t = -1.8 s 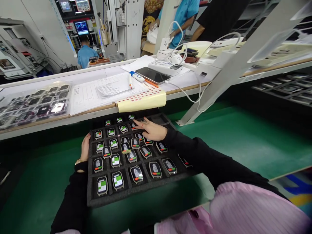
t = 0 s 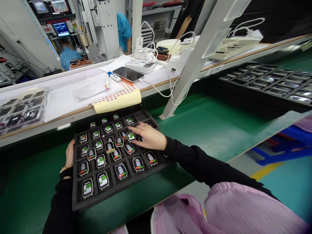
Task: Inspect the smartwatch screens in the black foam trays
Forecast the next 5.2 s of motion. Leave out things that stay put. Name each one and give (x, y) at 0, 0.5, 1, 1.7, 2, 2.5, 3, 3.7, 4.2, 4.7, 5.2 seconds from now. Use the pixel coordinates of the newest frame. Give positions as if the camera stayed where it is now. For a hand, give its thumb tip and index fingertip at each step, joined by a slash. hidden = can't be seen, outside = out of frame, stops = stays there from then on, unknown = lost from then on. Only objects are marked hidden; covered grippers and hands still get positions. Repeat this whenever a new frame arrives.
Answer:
black foam tray of smartwatches: (120, 153) (120, 153) (121, 153) (122, 153) (125, 152) (123, 148) (123, 148) (124, 147) (123, 148) stops
square smartwatch: (131, 136) (142, 115) (142, 118) stops
square smartwatch: (119, 141) (119, 141) (119, 141) (125, 130) (138, 109) (135, 112) stops
square smartwatch: (91, 153) (91, 153) (91, 153) (91, 153) (91, 153) (91, 153) (92, 156) (82, 132) stops
left hand: (75, 140)/(77, 139) (75, 140)/(77, 139) (75, 140)/(78, 138) (75, 140)/(78, 139) (75, 141)/(77, 139) (75, 141)/(78, 139) (75, 142)/(79, 139) (75, 142)/(79, 139) (74, 146)/(79, 142) (82, 168)/(78, 154) (81, 167)/(78, 154)
right hand: (133, 141)/(126, 129) (141, 119)/(137, 108) (128, 144)/(116, 138) (125, 133)/(120, 123) (137, 112)/(136, 108) (104, 156)/(93, 147) (91, 164)/(84, 150) (81, 132)/(80, 126) (110, 158)/(102, 153) (118, 155)/(109, 147) (109, 154)/(104, 142)

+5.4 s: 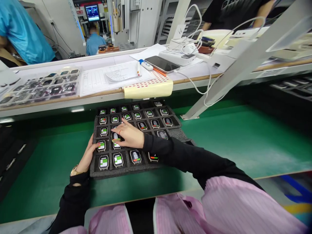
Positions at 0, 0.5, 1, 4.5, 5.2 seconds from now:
black foam tray of smartwatches: (138, 136) (136, 136) (137, 136) (132, 134) (132, 135)
smartwatch with yellow tape: (116, 137) (110, 134) stops
square smartwatch: (167, 154) (167, 154) hidden (168, 151) (143, 136)
left hand: (100, 142)/(97, 132) (94, 138)/(96, 133) stops
right hand: (115, 141)/(111, 130) (134, 132)/(128, 115) (138, 138)/(128, 122) (170, 143)/(168, 147) (147, 132)/(145, 132)

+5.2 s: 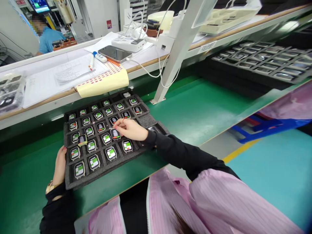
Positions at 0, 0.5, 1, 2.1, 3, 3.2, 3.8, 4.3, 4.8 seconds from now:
square smartwatch: (115, 133) (109, 126) stops
left hand: (66, 148)/(68, 145) (66, 147)/(67, 144) (66, 147)/(68, 144) (66, 148)/(68, 145) (64, 148)/(68, 145) (63, 142)/(67, 140) (65, 135)/(66, 135) stops
right hand: (117, 128)/(115, 129) (126, 118)/(120, 115) (155, 123)/(156, 131) (139, 133)/(131, 122) (132, 120)/(125, 103) (132, 121)/(125, 106) (142, 114)/(139, 98) (128, 120)/(118, 105) (122, 120)/(110, 107)

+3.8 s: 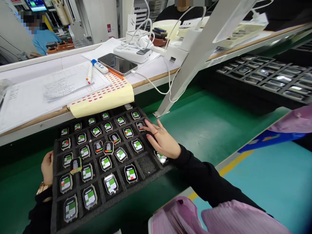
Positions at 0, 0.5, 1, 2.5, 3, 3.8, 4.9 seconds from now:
smartwatch with yellow tape: (76, 166) (76, 166) (76, 166) (76, 166) (76, 166) (76, 166) (88, 178)
square smartwatch: (109, 148) (109, 148) (109, 148) (105, 153) (111, 149) (144, 168) (144, 168)
left hand: (54, 154)/(56, 154) (54, 154)/(57, 154) (54, 154)/(58, 153) (54, 154)/(60, 153) (55, 154)/(60, 153) (55, 155)/(59, 154) (96, 186)/(91, 162)
right hand: (148, 135)/(145, 118) (132, 144)/(120, 128) (124, 143)/(111, 130) (117, 160)/(97, 151) (110, 155)/(104, 142) (154, 162)/(144, 149) (105, 188)/(98, 162)

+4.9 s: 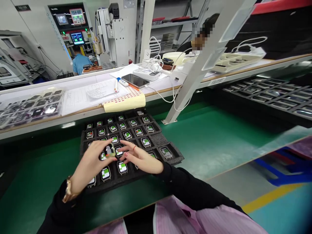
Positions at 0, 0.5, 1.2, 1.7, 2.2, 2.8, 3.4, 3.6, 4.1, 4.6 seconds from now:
smartwatch with yellow tape: (110, 151) (145, 124) (159, 77) (156, 84) stops
white pen with orange tip: (116, 86) (116, 86) (116, 86) (116, 86) (110, 79) (113, 73) (115, 73) (115, 71) stops
left hand: (116, 157)/(113, 140) (90, 143)/(94, 132) (48, 152)/(55, 141) (63, 146)/(69, 136) (60, 146)/(68, 137) (51, 140)/(59, 134) (54, 136)/(62, 132) (57, 136)/(64, 131) (58, 136)/(65, 131) (62, 136)/(69, 131)
right hand: (123, 155)/(118, 142) (140, 133)/(138, 115) (150, 83)/(156, 80) (126, 81)/(126, 81) (105, 74)/(105, 77) (101, 72)/(104, 79) (108, 79)/(107, 80) (108, 79)/(108, 79) (108, 78)/(108, 79) (110, 73)/(111, 75)

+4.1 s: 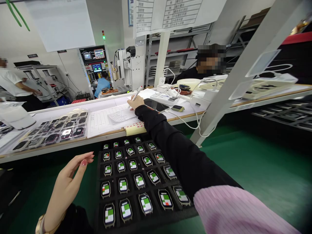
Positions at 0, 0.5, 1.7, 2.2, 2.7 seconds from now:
black foam tray of smartwatches: (143, 175) (143, 175) (147, 176) (110, 205) (70, 232)
white pen with orange tip: (136, 96) (137, 95) (146, 114) stops
left hand: (87, 161)/(91, 154) (91, 161)/(94, 153) (94, 226)/(98, 216) outside outside
right hand: (129, 101)/(128, 102) (131, 98)/(132, 99) (201, 175)/(189, 166) (178, 216)/(160, 185) outside/(123, 217)

